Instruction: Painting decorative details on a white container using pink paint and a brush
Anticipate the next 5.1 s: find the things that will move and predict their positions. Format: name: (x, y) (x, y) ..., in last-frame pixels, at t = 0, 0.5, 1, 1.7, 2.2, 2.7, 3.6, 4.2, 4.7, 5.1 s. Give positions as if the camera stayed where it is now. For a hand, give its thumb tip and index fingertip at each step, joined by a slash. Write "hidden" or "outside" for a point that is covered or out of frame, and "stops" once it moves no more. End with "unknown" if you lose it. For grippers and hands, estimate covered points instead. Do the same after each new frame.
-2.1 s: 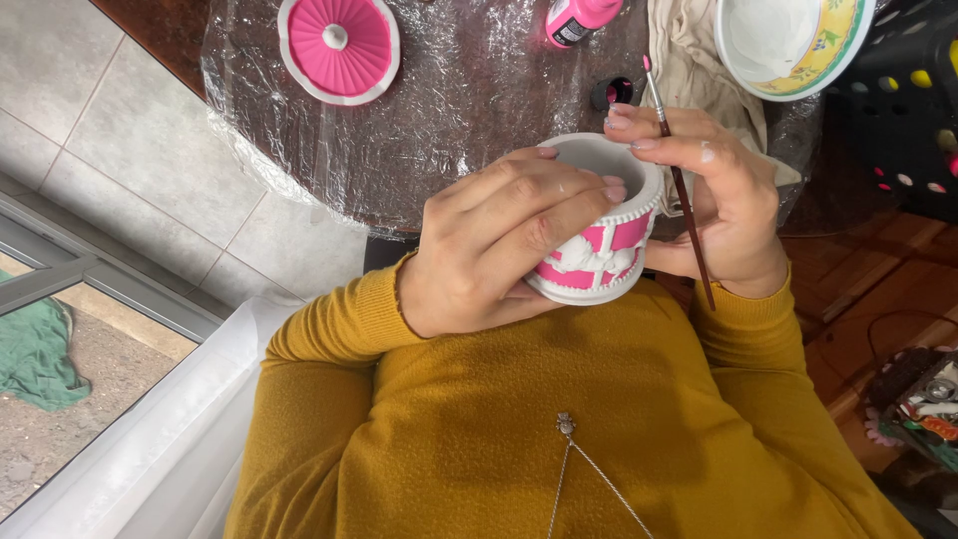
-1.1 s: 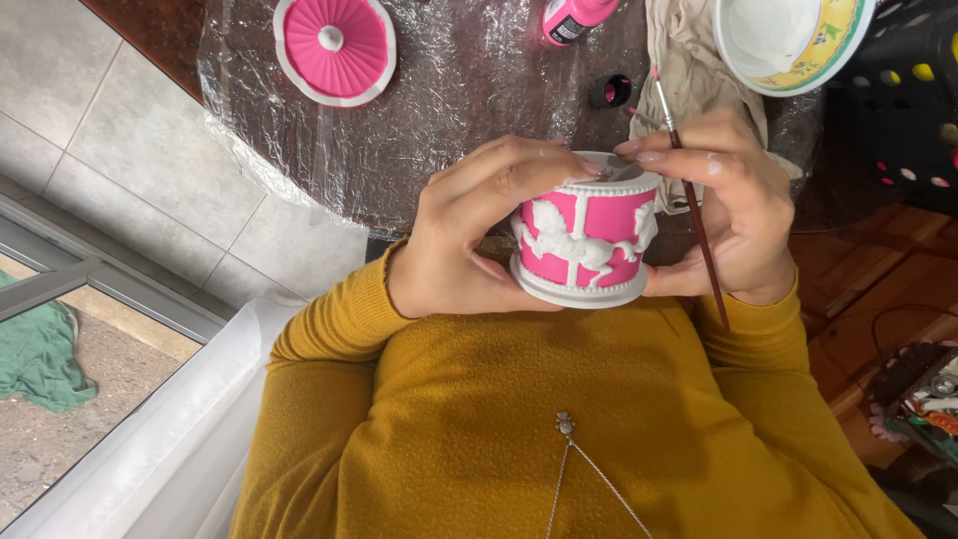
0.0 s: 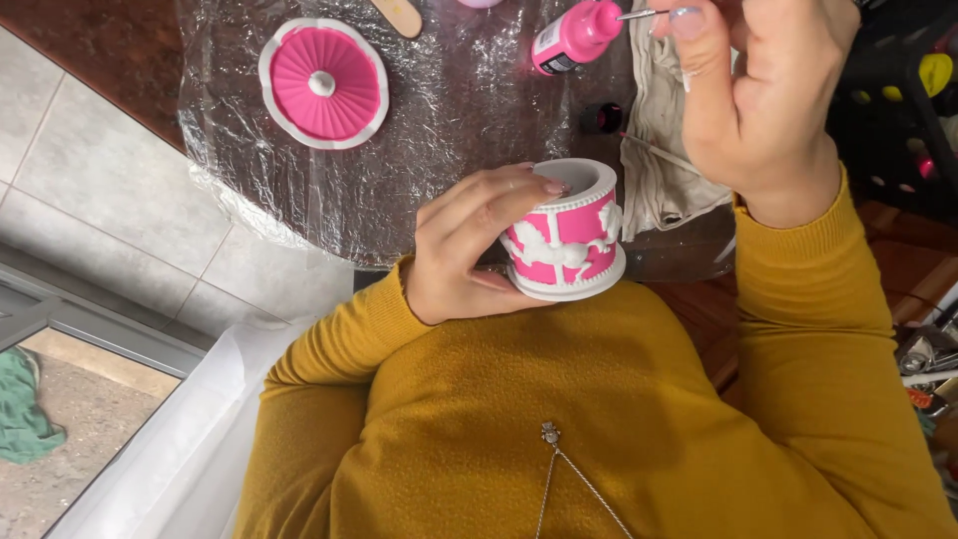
thin brown-handled paintbrush: (659, 12) (635, 13) (770, 222) (748, 243) (744, 258) (741, 257) (736, 247) (732, 237) (732, 236) (735, 251)
right hand: (697, 4)/(673, 14) (682, 6)/(661, 28) (694, 241)/(684, 243) (632, 262)/(658, 267) (627, 272)/(654, 272) (625, 273)/(651, 274) (624, 267)/(646, 269) (624, 264)/(645, 266) (624, 264)/(642, 268) (625, 271)/(648, 274)

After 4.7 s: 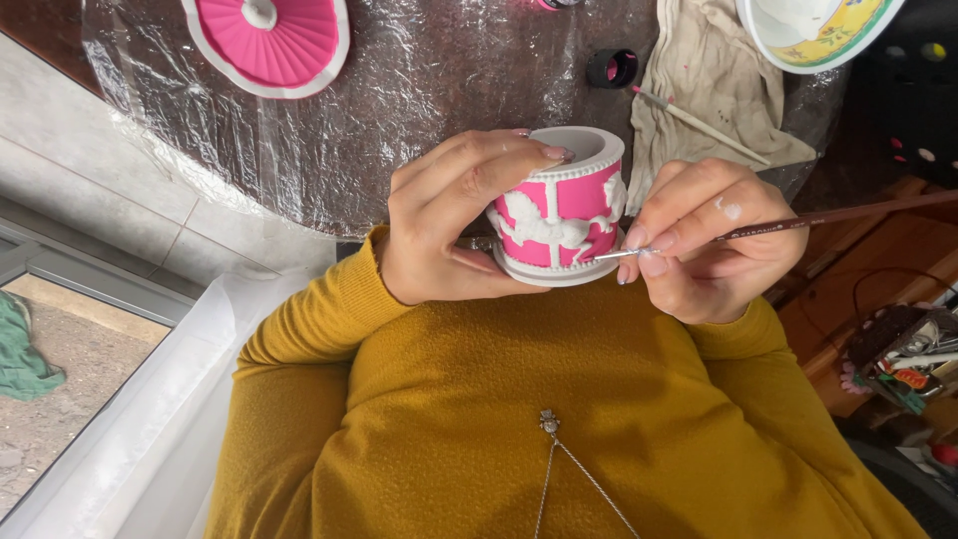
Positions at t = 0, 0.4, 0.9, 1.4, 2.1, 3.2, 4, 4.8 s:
thin brown-handled paintbrush: (778, 226) (779, 244) (778, 247) (776, 272) (772, 270) (773, 267) (777, 266) (781, 272)
right hand: (640, 249)/(661, 255) (640, 258)/(667, 261) (639, 257)/(666, 256) (640, 268)/(664, 269) stops

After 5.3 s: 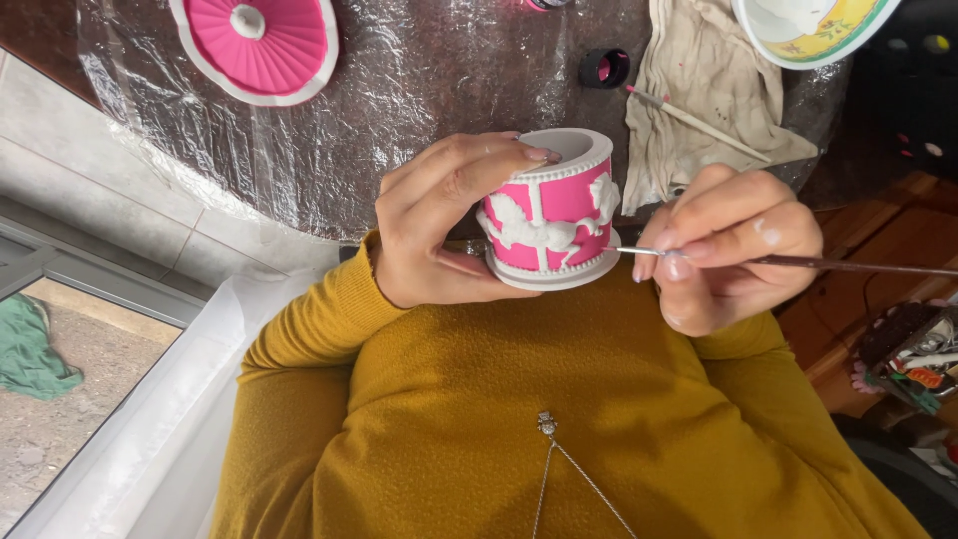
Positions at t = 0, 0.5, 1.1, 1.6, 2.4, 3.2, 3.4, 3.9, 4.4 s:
white and pink carousel container: (549, 211) (551, 208) (550, 209) (551, 211) (547, 239) (541, 210) (529, 178) (535, 178) (521, 169)
thin brown-handled paintbrush: (796, 262) (788, 269) (794, 281) (782, 309) (853, 301) (875, 194) outside outside (869, 270)
left hand: (562, 279)/(527, 159) (564, 275)/(528, 159) (554, 278)/(524, 161) (559, 276)/(524, 165) (532, 335)/(482, 201) (548, 302)/(473, 185) (555, 257)/(448, 185) (566, 262)/(472, 179) (558, 255)/(443, 171)
right hand: (669, 259)/(697, 258) (651, 262)/(672, 257) (671, 259)/(699, 259) (661, 278)/(693, 275) (808, 287)/(829, 270) (854, 187)/(863, 176) outside outside/(796, 2) (724, 234)/(739, 231)

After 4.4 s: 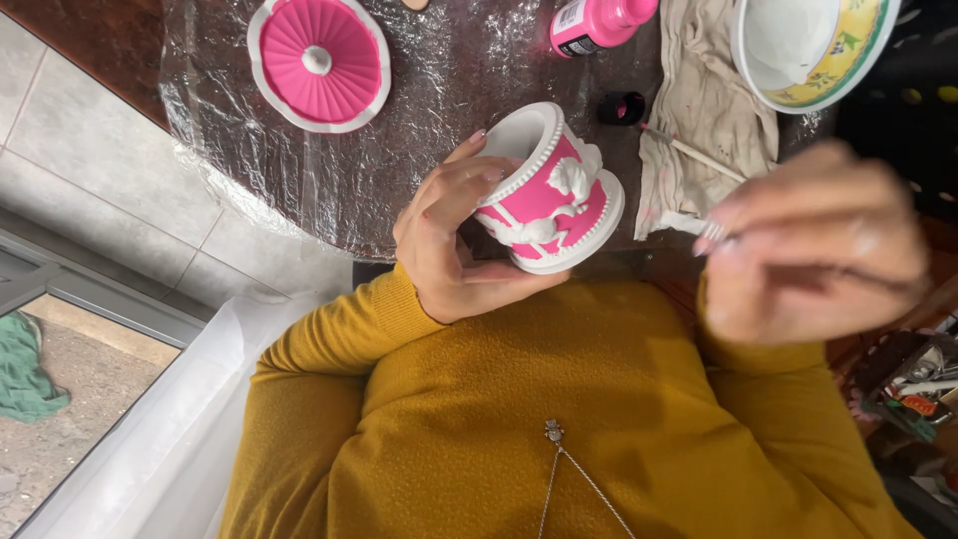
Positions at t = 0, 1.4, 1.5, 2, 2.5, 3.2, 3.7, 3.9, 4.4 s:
thin brown-handled paintbrush: (838, 269) (714, 302) (714, 300) (712, 300) (711, 302) (706, 305) (712, 303) stops
right hand: (723, 241)/(734, 241) (622, 265)/(655, 270) (623, 260)/(655, 269) (620, 263)/(654, 269) (619, 264)/(653, 271) (615, 273)/(648, 275) (620, 267)/(649, 269) stops

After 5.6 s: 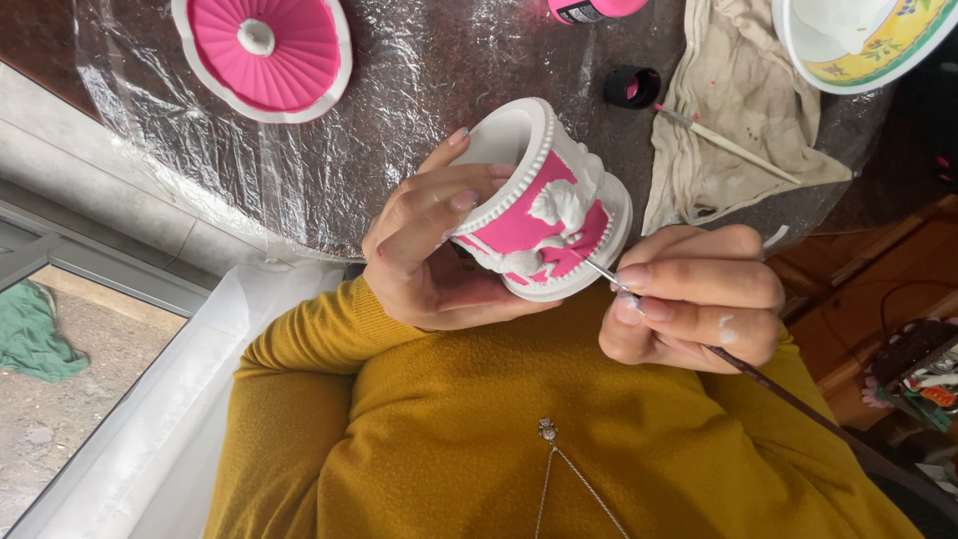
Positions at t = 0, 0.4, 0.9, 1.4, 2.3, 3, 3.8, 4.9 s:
white and pink carousel container: (540, 199) (541, 201) (533, 248) (549, 406) (525, 343) (522, 281) (527, 274) (540, 290)
thin brown-handled paintbrush: (730, 359) (736, 361) (924, 465) outside outside (905, 303) (695, 279) (695, 279)
white-handled paintbrush: (728, 144) (728, 144) (728, 144) (728, 144) (728, 144) (728, 144) (718, 165) (912, 68)
left hand: (564, 289)/(458, 200) (570, 287)/(461, 207) (535, 347)/(431, 230) (509, 481)/(454, 379) (563, 409)/(513, 303) (551, 332)/(477, 245) (552, 329)/(481, 239) (543, 351)/(504, 272)
right hand: (625, 293)/(660, 305) (627, 299)/(664, 310) (830, 307)/(869, 285) (593, 408)/(673, 324) (692, 302)/(823, 258) (804, 130)/(801, 129) (753, 141)/(748, 151) (890, 97)/(834, 37)

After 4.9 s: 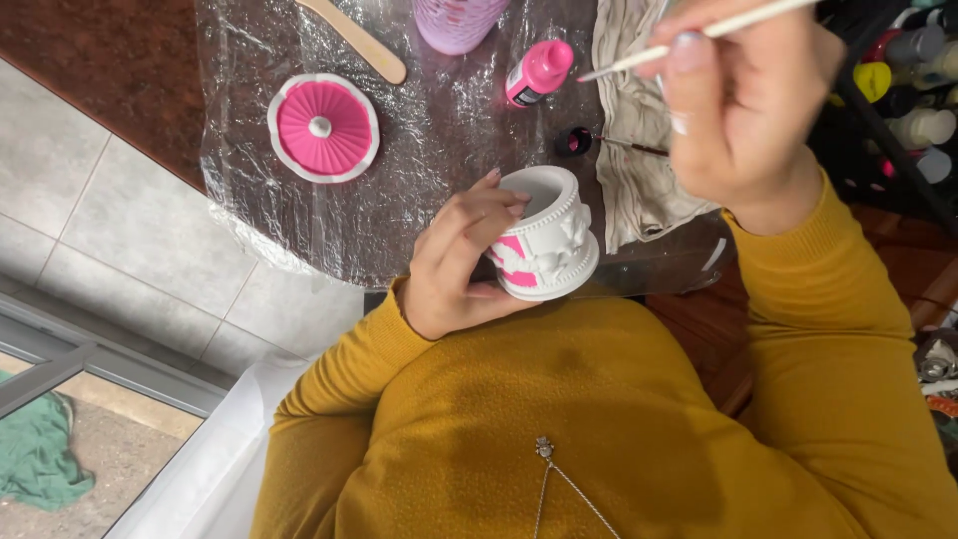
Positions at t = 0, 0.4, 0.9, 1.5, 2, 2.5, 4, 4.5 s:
white and pink carousel container: (543, 234) (541, 233) (539, 231) (518, 213) stops
white-handled paintbrush: (704, 33) (677, 16) (659, 17) (685, 298) (609, 284) (603, 281) stops
left hand: (553, 292)/(516, 216) (550, 292)/(517, 216) (551, 290)/(512, 216) (544, 265)/(501, 198) stops
right hand: (689, 38)/(667, 30) (646, 32)/(630, 21) (642, 28)/(628, 20) (631, 270)/(621, 254) (577, 256)/(574, 254) (570, 252)/(566, 251) stops

